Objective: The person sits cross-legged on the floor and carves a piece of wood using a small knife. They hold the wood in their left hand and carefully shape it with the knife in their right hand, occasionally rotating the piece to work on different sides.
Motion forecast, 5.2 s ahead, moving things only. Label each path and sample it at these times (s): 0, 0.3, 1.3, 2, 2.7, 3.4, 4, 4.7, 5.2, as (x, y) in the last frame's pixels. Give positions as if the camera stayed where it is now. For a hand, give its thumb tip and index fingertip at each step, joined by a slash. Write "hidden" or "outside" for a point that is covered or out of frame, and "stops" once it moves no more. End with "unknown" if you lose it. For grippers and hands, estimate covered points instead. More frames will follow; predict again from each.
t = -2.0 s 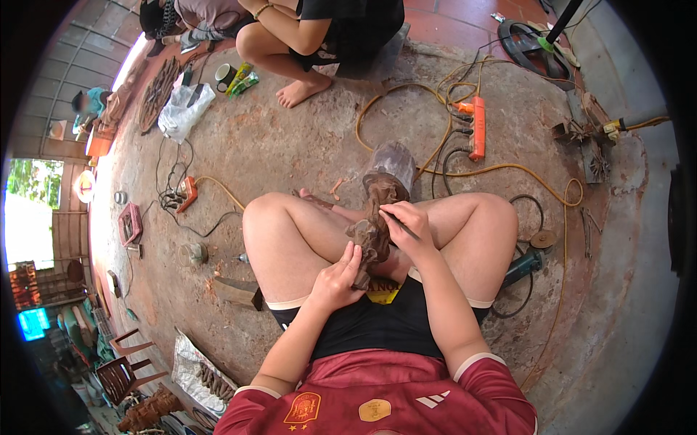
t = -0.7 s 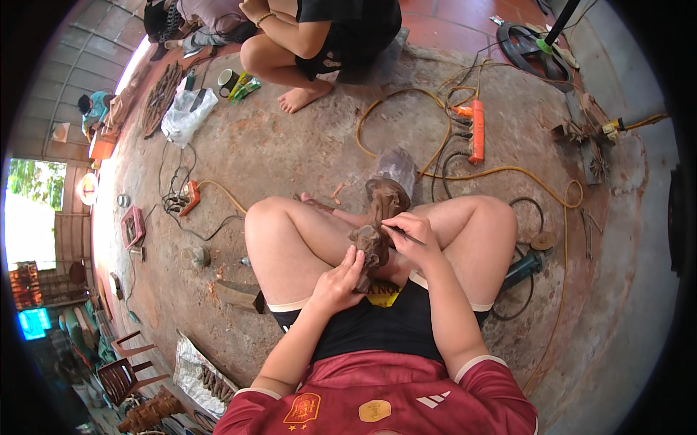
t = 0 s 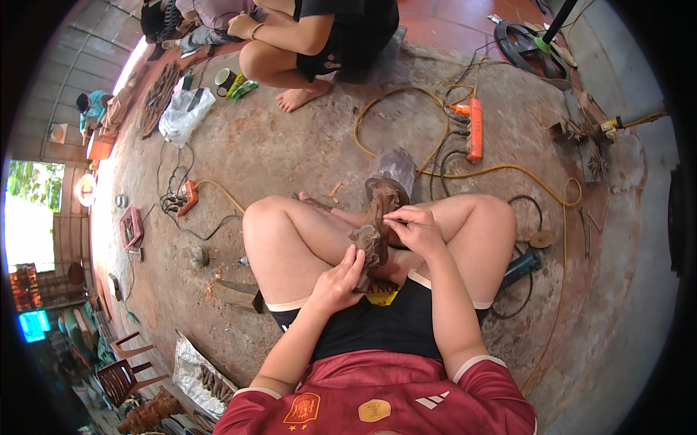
brown carved wooden statue: (377, 220) (377, 219) (374, 202) (374, 207) (376, 210) (382, 213) (381, 212) (375, 209) (372, 207)
flat steel carving knife: (404, 222) (419, 212) (434, 195) (436, 187) (416, 193) (419, 195) (416, 188) (424, 186) (404, 193)
left hand: (360, 288)/(361, 250) (358, 287)/(360, 250) (342, 245)/(326, 234) (343, 257)/(330, 248) (350, 262)/(339, 249) (355, 267)/(347, 255) (353, 265)/(344, 252) (344, 255)/(333, 246) (343, 252)/(331, 245)
right hand: (387, 222)/(387, 216) (393, 210)/(394, 204) (404, 186)/(406, 183) (410, 184)/(411, 185) (393, 198)/(396, 195) (402, 199)/(405, 198) (397, 197)/(403, 199) (401, 195)/(406, 195) (388, 199)/(389, 194)

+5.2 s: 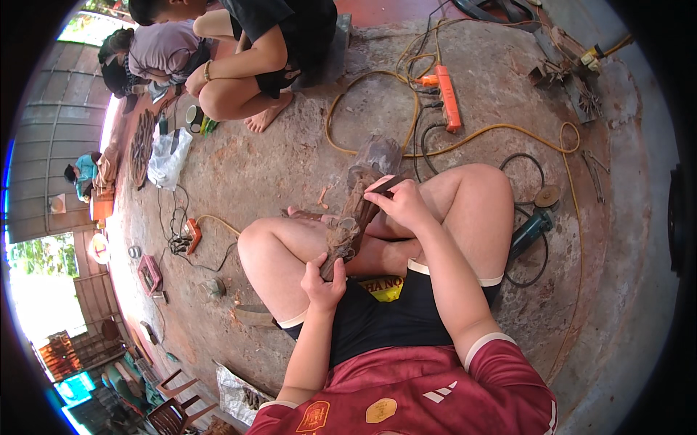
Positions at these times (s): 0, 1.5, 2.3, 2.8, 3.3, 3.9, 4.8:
brown carved wooden statue: (356, 208) (355, 206) (365, 210) (369, 211) (373, 210) (372, 210) (333, 183)
flat steel carving knife: (384, 186) (389, 188) (394, 178) (399, 174) (399, 174) (405, 168) (429, 158)
left hand: (338, 259)/(324, 255) (339, 257)/(325, 254) (359, 267)/(342, 259) (364, 270)/(350, 262) (366, 269)/(352, 261) (363, 267)/(348, 259) (309, 161)/(299, 158)
right hand: (369, 196)/(370, 190) (371, 193)/(372, 191) (370, 195)/(383, 199) (377, 193)/(388, 198) (376, 194)/(388, 199) (379, 184)/(388, 188) (403, 159)/(412, 174)

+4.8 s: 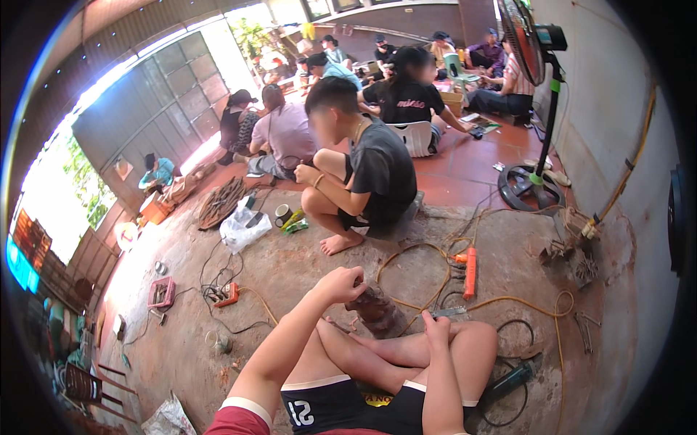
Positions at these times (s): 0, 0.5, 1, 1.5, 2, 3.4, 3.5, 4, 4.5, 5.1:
brown carved wooden statue: (374, 306) (372, 304) (371, 309) (376, 315) (377, 328) (370, 336) (371, 334) (375, 328) (374, 319) (364, 313)
flat steel carving knife: (443, 313) (447, 314) (440, 310) (432, 308) (434, 315) (407, 319) (407, 318) (405, 322) (423, 322) (420, 325)
left hand: (365, 285)/(358, 281) (369, 273)/(360, 277) (375, 281)/(366, 285) (372, 295)/(368, 294) (376, 363)/(370, 356) (356, 373)/(356, 368) (356, 369)/(355, 365) (367, 357)/(360, 353) (362, 332)/(359, 328) (338, 317)/(336, 313)
right hand: (424, 310)/(427, 322) (424, 316)/(430, 313) (421, 319)/(460, 302) (427, 308)/(431, 299) (446, 305)/(433, 307) (401, 317)/(400, 323) (401, 317)/(401, 322) (408, 314)/(407, 323) (425, 309)/(420, 316) (420, 312)/(420, 302)

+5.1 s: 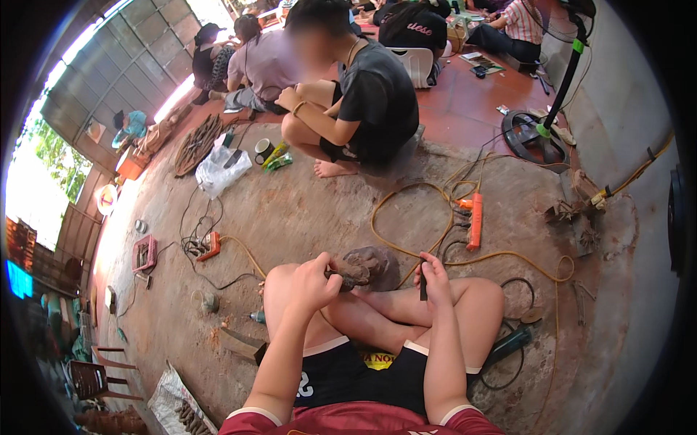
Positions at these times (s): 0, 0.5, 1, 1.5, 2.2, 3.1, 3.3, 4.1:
brown carved wooden statue: (364, 269) (367, 282) (368, 289) (367, 298) stops
flat steel carving knife: (423, 279) (432, 257) (413, 272) (407, 284) (395, 287) stops
left hand: (334, 275)/(331, 270) (343, 305)/(342, 295) (347, 321)/(347, 313) (354, 335)/(353, 329) (352, 336)/(351, 331) (352, 337)/(351, 332) (352, 336)/(351, 331) (354, 329)/(352, 323)
right hand: (423, 265)/(422, 253) (423, 266)/(418, 259) (405, 273)/(404, 271) (389, 285)/(391, 287) (382, 286)/(382, 290) (380, 287)/(382, 292) (380, 285)/(382, 290) (384, 284)/(387, 290)

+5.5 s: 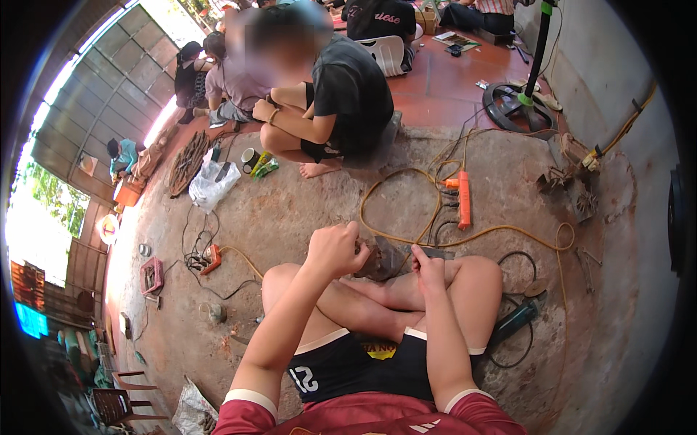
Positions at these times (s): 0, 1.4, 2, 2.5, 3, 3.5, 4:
brown carved wooden statue: (376, 257) (342, 274) (340, 283) (334, 284) (337, 276) (363, 256) (355, 244)
flat steel carving knife: (432, 253) (385, 262) (373, 284) (376, 284) (382, 276) (426, 263) (436, 263)
left hand: (361, 243)/(349, 240) (319, 287)/(315, 284) (316, 303)/(312, 301) (306, 301)/(303, 299) (310, 285)/(309, 283) (358, 220)/(349, 220) (354, 226)/(341, 210)
right hand: (413, 247)/(414, 253) (371, 264)/(371, 270) (357, 281)/(358, 291) (357, 280)/(357, 289) (368, 272)/(367, 274) (412, 254)/(411, 255) (421, 254)/(420, 255)

